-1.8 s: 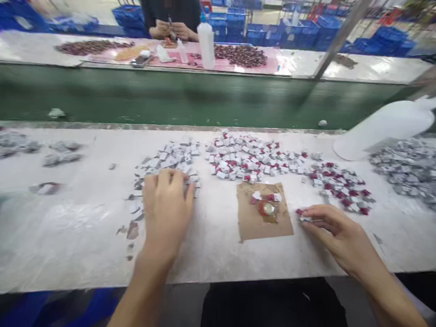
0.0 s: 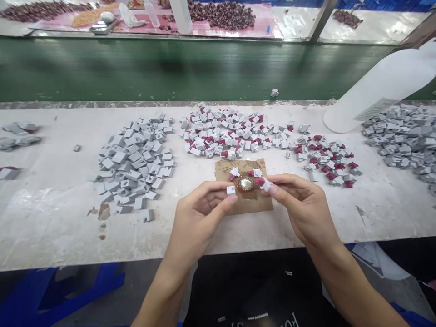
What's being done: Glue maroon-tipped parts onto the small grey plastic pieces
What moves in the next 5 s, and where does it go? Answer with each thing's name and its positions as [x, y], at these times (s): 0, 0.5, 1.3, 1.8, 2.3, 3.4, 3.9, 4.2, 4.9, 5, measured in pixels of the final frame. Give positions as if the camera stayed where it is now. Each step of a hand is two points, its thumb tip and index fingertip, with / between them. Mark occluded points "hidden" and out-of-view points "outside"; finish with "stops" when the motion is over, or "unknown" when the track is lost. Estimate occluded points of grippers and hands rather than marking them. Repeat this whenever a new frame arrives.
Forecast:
maroon-tipped grey part: [264, 184] [273, 185] [258, 195] [208, 131] hidden hidden hidden hidden hidden hidden
small grey plastic piece: [231, 190] [259, 184] [248, 193] hidden hidden hidden hidden hidden hidden hidden
maroon-tipped grey part: [275, 93] [275, 93] [275, 93] [275, 93] [227, 82] [265, 187] [253, 185] [256, 185] [269, 183] [265, 187]
small grey plastic piece: hidden hidden hidden hidden hidden [203, 193] [208, 194] [224, 190] [256, 182] [256, 185]
left hand: [241, 195]/[235, 189] [270, 190]/[266, 182] [261, 199]/[258, 192] [217, 133]/[220, 131] [182, 160]/[184, 151] [204, 194]/[207, 197] [210, 196]/[210, 192] [228, 194]/[228, 189] [266, 187]/[264, 181] [266, 191]/[265, 185]
right hand: [266, 184]/[266, 178] [277, 185]/[274, 176] [259, 195]/[252, 188] [244, 110]/[236, 98] [229, 97]/[226, 93] [269, 189]/[263, 182] [258, 188]/[251, 183] [259, 187]/[254, 182] [273, 184]/[268, 178] [268, 189]/[264, 181]

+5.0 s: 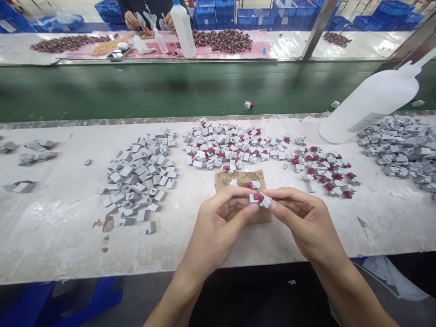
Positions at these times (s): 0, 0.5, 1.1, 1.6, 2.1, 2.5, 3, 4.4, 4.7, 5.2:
maroon-tipped grey part: [263, 200] [243, 196] [192, 147] [194, 184] stops
small grey plastic piece: [253, 198] [232, 196] hidden hidden hidden hidden hidden hidden hidden hidden
maroon-tipped grey part: [249, 105] [249, 105] [220, 106] [247, 147] [278, 202] [252, 200] [249, 200] [221, 134] [226, 110] [231, 106]
small grey plastic piece: hidden hidden hidden hidden hidden [179, 189] [195, 211] hidden hidden hidden
maroon-tipped grey part: hidden [274, 101] [274, 101] [274, 101] [274, 101] [274, 101] [274, 101] [274, 101] [271, 113] [268, 128]
left hand: [263, 204]/[262, 199] [242, 200]/[244, 196] [198, 147]/[197, 149] [155, 185]/[156, 174] [168, 187]/[170, 181] [178, 189]/[178, 188] [197, 211]/[195, 209] [225, 143]/[222, 142] [224, 111]/[222, 109] [230, 109]/[226, 106]
right hand: [265, 203]/[262, 194] [239, 196]/[234, 194] [211, 103]/[215, 96] [246, 148]/[245, 147] [284, 205]/[281, 200] [261, 202]/[253, 198] [257, 201]/[249, 200] [247, 129]/[237, 122] [227, 99]/[232, 95] [266, 146]/[264, 147]

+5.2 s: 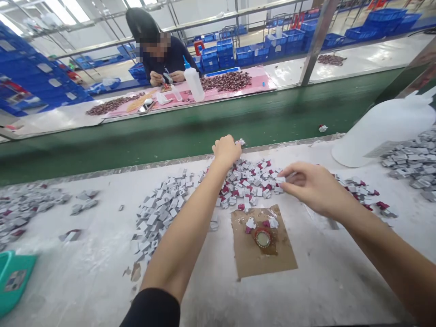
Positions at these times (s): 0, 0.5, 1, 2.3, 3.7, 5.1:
maroon-tipped grey part: [240, 143] [135, 185] stops
maroon-tipped grey part: [280, 180] [316, 248] [301, 244] [277, 263] [279, 288] hidden
small grey plastic piece: hidden hidden [224, 225] hidden [270, 262] hidden
maroon-tipped grey part: [323, 128] [323, 128] [323, 128] [323, 128] [323, 128] [251, 174]
left hand: [240, 144]/[236, 141] [214, 233]/[214, 224] [223, 230]/[224, 224] [221, 250]/[219, 261] [278, 264]/[278, 255] [180, 212]/[181, 202]
right hand: [280, 182]/[277, 181] [318, 250]/[316, 246] [307, 241]/[303, 232] [282, 249]/[274, 237] [283, 266]/[272, 255] [245, 173]/[250, 178]

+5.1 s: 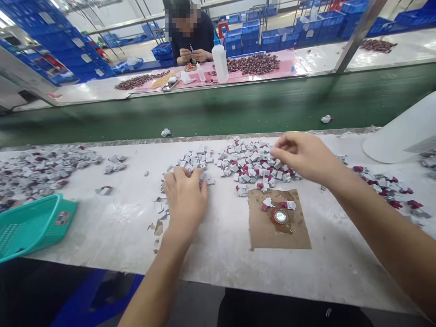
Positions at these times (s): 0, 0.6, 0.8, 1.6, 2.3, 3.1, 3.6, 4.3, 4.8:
maroon-tipped grey part: hidden hidden [321, 180] [332, 228] [298, 226] [314, 228] [243, 130] [252, 121] [241, 125]
small grey plastic piece: hidden [236, 207] [239, 216] [241, 221] [264, 220] [295, 222] hidden hidden hidden
maroon-tipped grey part: [275, 153] [333, 187] hidden hidden hidden hidden hidden hidden hidden
maroon-tipped grey part: [326, 119] [326, 119] [326, 119] [326, 119] [326, 119] [326, 119] [326, 119] [294, 152] [328, 228]
left hand: [200, 181]/[200, 173] [239, 210]/[234, 206] [242, 220]/[239, 213] [243, 224]/[244, 218] [269, 226]/[267, 215] [302, 227]/[307, 222] [239, 140]/[239, 135] [254, 122]/[247, 119] [197, 171]/[195, 171]
right hand: [270, 150]/[273, 156] [337, 199]/[325, 192] [312, 181]/[304, 174] [335, 232]/[326, 227] [298, 224]/[286, 219] [308, 227]/[304, 221] [260, 126]/[251, 121] [286, 153]/[291, 153] [325, 235]/[326, 230]

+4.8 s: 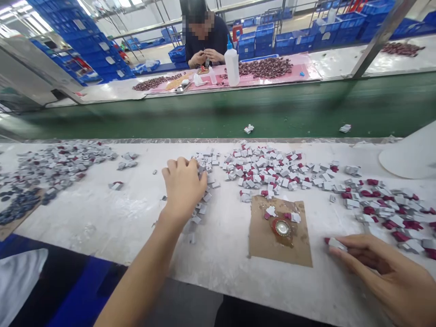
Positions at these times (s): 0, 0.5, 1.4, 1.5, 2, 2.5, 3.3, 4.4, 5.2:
maroon-tipped grey part: [335, 243] [344, 247] [296, 233] [296, 234] [318, 240] [311, 247] [240, 194] hidden hidden
small grey plastic piece: hidden [231, 192] [245, 221] [249, 222] [294, 231] [294, 240] hidden hidden hidden
maroon-tipped grey part: [345, 128] [345, 128] [345, 128] [345, 128] [345, 128] [345, 128] [272, 125] [324, 230] [322, 224]
left hand: [203, 173]/[201, 172] [236, 197]/[230, 192] [245, 224]/[247, 220] [249, 226]/[251, 222] [302, 238]/[305, 230] [302, 245]/[310, 243] [241, 197]/[242, 195] [218, 186]/[223, 178] [203, 139]/[198, 137]
right hand: [331, 250]/[332, 245] [348, 250]/[334, 240] [302, 234]/[289, 227] [301, 235]/[289, 228] [317, 236]/[314, 226] [307, 245]/[299, 234] [270, 130]/[265, 125] [327, 233]/[320, 220] unknown

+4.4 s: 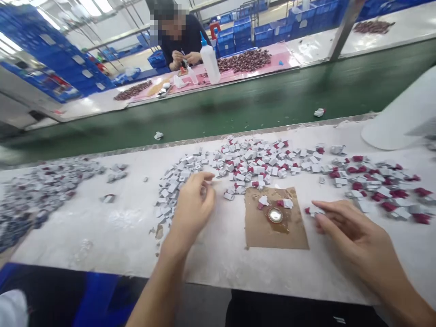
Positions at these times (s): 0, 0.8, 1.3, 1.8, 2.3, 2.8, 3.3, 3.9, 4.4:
maroon-tipped grey part: [313, 210] [310, 202] [308, 198] [309, 205] [318, 210] [284, 216] [293, 213] [291, 210] [288, 215]
small grey plastic piece: hidden hidden hidden hidden [229, 223] [237, 224] [272, 209] [264, 203] [262, 210]
left hand: [206, 184]/[211, 176] [186, 139]/[181, 137] [206, 176]/[209, 170] [202, 184]/[206, 183] [231, 224]/[233, 226] [237, 227]/[240, 224] [280, 216]/[283, 208] [271, 207]/[270, 201] [268, 214]/[268, 207]

